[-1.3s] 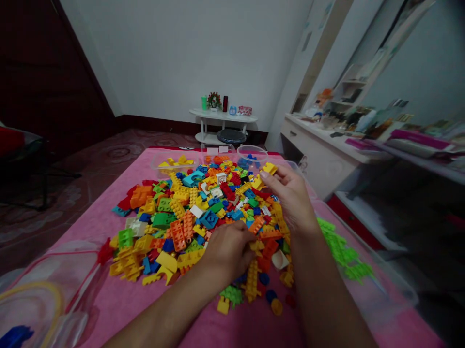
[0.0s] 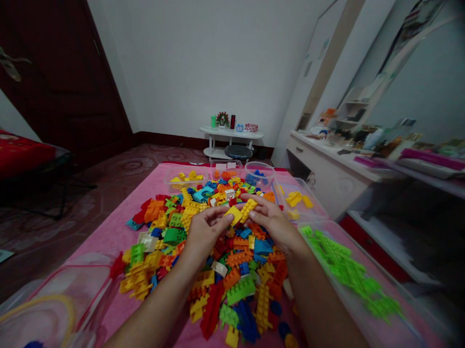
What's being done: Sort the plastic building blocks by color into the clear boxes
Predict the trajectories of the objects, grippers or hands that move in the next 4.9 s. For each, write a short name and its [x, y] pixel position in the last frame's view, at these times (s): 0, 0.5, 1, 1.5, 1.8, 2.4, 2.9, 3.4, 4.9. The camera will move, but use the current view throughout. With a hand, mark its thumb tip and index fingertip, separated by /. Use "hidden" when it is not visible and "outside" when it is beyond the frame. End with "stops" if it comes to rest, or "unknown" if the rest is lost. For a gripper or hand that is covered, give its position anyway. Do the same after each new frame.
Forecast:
yellow square block: [233, 215] [233, 213] [232, 213] [232, 211] [241, 210] hidden hidden hidden hidden
left hand: [235, 215]/[231, 210] [232, 212]/[231, 208] [232, 213]/[229, 207] [233, 215]/[227, 208] [224, 209]/[223, 206] [205, 214]/[200, 202] [204, 223]/[207, 205] [198, 226]/[216, 209] [218, 205]/[212, 201]
right hand: [249, 214]/[242, 195] [246, 211]/[244, 201] [295, 196]/[298, 197] [234, 219]/[232, 214] [241, 217]/[242, 215] [247, 219]/[254, 199] [237, 230]/[224, 212] [245, 227]/[239, 227] [234, 220]/[235, 199]

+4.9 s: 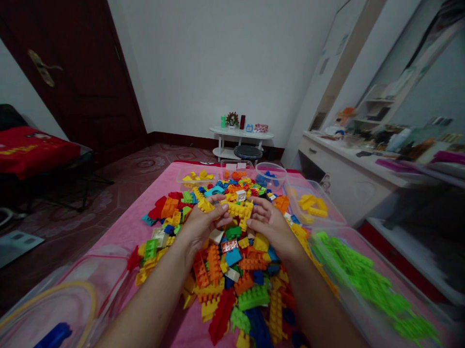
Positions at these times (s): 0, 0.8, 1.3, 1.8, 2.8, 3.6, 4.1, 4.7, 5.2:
handful of yellow blocks: [240, 210] [247, 211] [256, 205] [313, 194] hidden hidden hidden hidden hidden
left hand: [231, 206]/[225, 201] [225, 195]/[240, 205] [249, 208]/[250, 203] [238, 205]/[236, 199] [249, 238]/[252, 219] [230, 213]/[225, 198] [231, 224]/[226, 214] [222, 220]/[224, 207] [225, 231]/[230, 221]
right hand: [247, 222]/[248, 201] [246, 213]/[245, 204] [246, 215]/[246, 206] [313, 173]/[309, 176] [284, 243]/[291, 226] [223, 238]/[218, 209] [274, 218]/[271, 205] [255, 232]/[249, 222] [238, 238]/[233, 219]

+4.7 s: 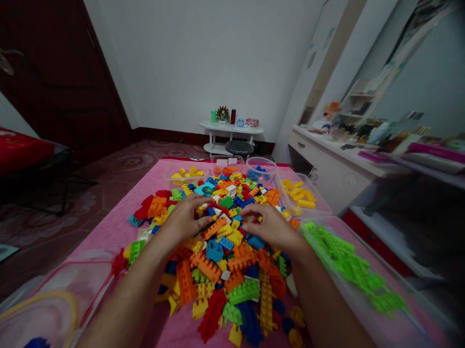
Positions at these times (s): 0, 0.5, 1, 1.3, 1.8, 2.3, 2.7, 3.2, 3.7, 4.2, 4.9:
handful of orange blocks: hidden hidden [218, 212] [223, 223] [239, 220] [254, 217] [246, 212] [244, 218] [254, 208] [246, 211] [239, 213]
left hand: [212, 216]/[214, 203] [215, 227]/[221, 217] [213, 210]/[213, 211] [218, 214]/[218, 217] [199, 270]/[208, 258] [205, 272]/[209, 268] [219, 221]/[216, 223] [238, 227]/[238, 217] [201, 256]/[218, 247] [187, 269]/[194, 258] [233, 211]/[232, 215]
right hand: [246, 226]/[239, 217] [229, 233]/[223, 215] [236, 215]/[232, 204] [226, 227]/[218, 213] [244, 255]/[240, 253] [250, 222]/[251, 218] [233, 216]/[236, 216] [242, 202]/[243, 213] [258, 198]/[250, 201] [249, 199]/[242, 203] [243, 204]/[236, 199]

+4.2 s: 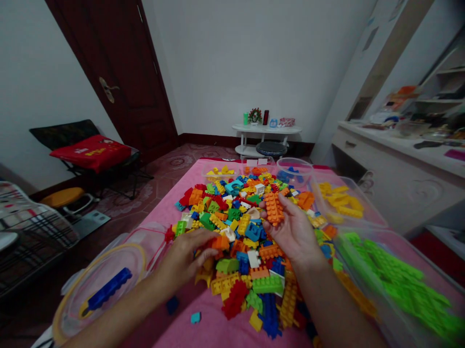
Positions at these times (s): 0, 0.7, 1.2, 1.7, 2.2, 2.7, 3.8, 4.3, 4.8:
handful of orange blocks: [272, 208] [265, 210] [274, 209] [274, 209] [277, 202] [268, 155] [255, 170] stops
left hand: [218, 248]/[223, 242] [259, 206]/[259, 211] [258, 210]/[258, 205] [248, 205]/[253, 197] [247, 208]/[248, 198] [247, 210]/[249, 201] [248, 212]/[248, 202] [256, 218]/[249, 202] [254, 217]/[251, 203]
right hand: [276, 196]/[268, 199] [270, 201]/[263, 196] [285, 200]/[275, 198] [281, 202]/[276, 200] [282, 192]/[277, 190] [275, 146]/[268, 149] [289, 198]/[292, 195] [279, 205]/[276, 204] [278, 238]/[282, 227]

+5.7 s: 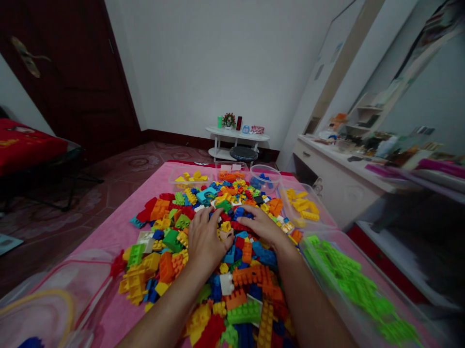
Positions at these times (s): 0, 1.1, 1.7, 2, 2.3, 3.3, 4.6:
handful of blue blocks: hidden [250, 212] [253, 239] [265, 219] [270, 216] [250, 210] [286, 200]
left hand: [229, 233]/[223, 211] [207, 222]/[213, 212] [211, 264]/[223, 241] [214, 256]/[225, 240] [219, 243]/[222, 242] [232, 219]/[227, 198] [277, 277]/[285, 254]
right hand: [238, 220]/[234, 212] [244, 218]/[245, 214] [253, 249]/[248, 246] [264, 225]/[258, 221] [266, 220]/[262, 219] [254, 202]/[248, 201] [290, 193]/[285, 191]

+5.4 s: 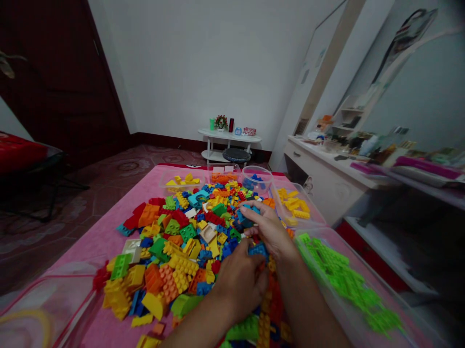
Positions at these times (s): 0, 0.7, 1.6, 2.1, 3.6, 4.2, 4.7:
small blue block: hidden hidden hidden [222, 243] [226, 220] hidden hidden
left hand: [263, 269]/[267, 269] [214, 235]/[221, 226] [214, 247]/[215, 240] [214, 258]/[224, 232] [217, 222]/[221, 214] [215, 222]/[215, 209] [213, 220]/[214, 212]
right hand: [242, 208]/[241, 207] [246, 227]/[237, 223] [238, 259]/[226, 229] [234, 257]/[222, 232] [229, 227]/[229, 214] [234, 223]/[232, 206] [226, 251]/[223, 244]

